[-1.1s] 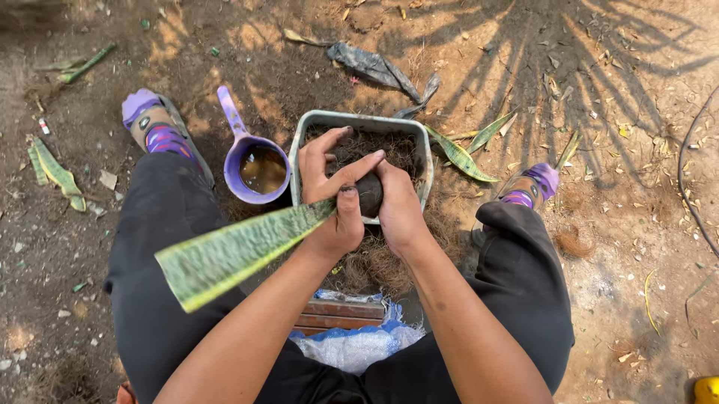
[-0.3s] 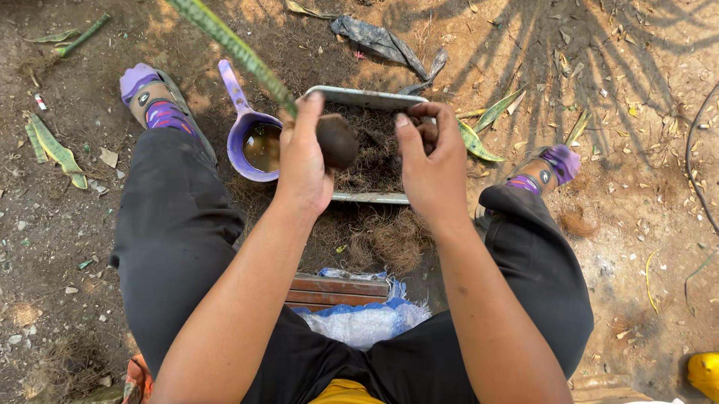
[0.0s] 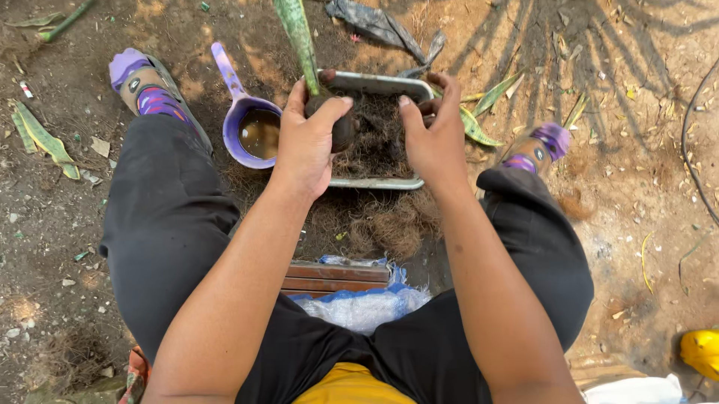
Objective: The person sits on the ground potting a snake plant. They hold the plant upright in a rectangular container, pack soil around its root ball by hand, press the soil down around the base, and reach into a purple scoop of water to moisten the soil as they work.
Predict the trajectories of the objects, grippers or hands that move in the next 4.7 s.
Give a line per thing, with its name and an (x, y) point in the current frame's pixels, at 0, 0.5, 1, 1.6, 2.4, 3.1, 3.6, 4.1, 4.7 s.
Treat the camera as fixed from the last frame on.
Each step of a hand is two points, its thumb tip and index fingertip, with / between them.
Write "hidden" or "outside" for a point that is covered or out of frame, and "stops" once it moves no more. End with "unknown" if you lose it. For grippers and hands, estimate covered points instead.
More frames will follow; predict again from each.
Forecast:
snake plant cutting with soil root ball: (307, 65) (322, 95) (347, 90) (348, 92) (354, 70) (340, 59) (313, 61) (342, 61) (333, 58)
clump of dark wet soil: hidden hidden hidden hidden (399, 126) (394, 102) (382, 102) (382, 93) (388, 100)
left hand: (355, 85)/(337, 61) (376, 123)/(352, 94) (388, 110)/(372, 107) (389, 122)/(372, 123) (393, 115)/(392, 110) (370, 106)/(367, 92) (359, 101)/(347, 99) (370, 112)/(360, 95) (365, 90)/(362, 84)
right hand: (404, 94)/(431, 70) (404, 127)/(414, 119) (383, 122)/(406, 107) (407, 111)/(410, 122) (409, 138)/(416, 102) (413, 92)/(407, 70) (398, 115)/(408, 84) (393, 105)/(403, 75) (396, 108)/(411, 73)

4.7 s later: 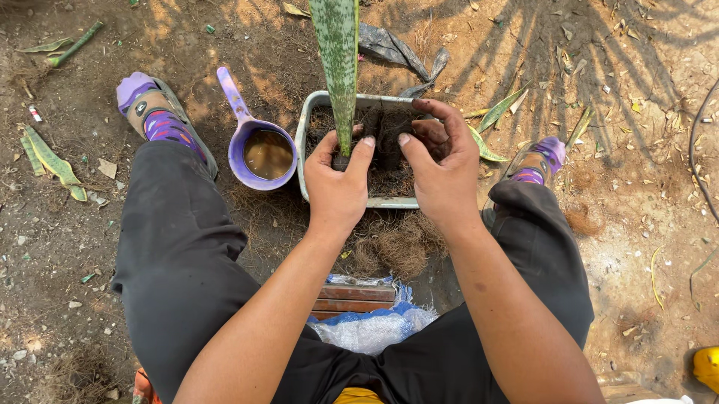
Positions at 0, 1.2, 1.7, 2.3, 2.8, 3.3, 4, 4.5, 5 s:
snake plant cutting with soil root ball: (342, 95) (342, 100) (311, 97) (405, 106) (402, 101) (418, 109) (374, 99) (374, 104) (310, 98)
clump of dark wet soil: (395, 131) (408, 133) (428, 129) (414, 136) (412, 137) (420, 141) (424, 152) (428, 168) (447, 149)
left hand: (374, 126)/(369, 118) (377, 124)/(373, 121) (348, 108)/(344, 104) (396, 155)/(382, 134) (389, 159)/(381, 143) (388, 160)/(384, 144) (380, 165)/(382, 164) (389, 174)/(386, 166) (350, 145)/(345, 139)
right hand: (403, 139)/(418, 105) (412, 133)/(422, 96) (419, 133)/(434, 93) (406, 152)/(423, 98) (404, 157)/(423, 100) (402, 153)/(419, 103) (410, 171)/(427, 109) (415, 190)/(430, 124) (441, 170)/(466, 112)

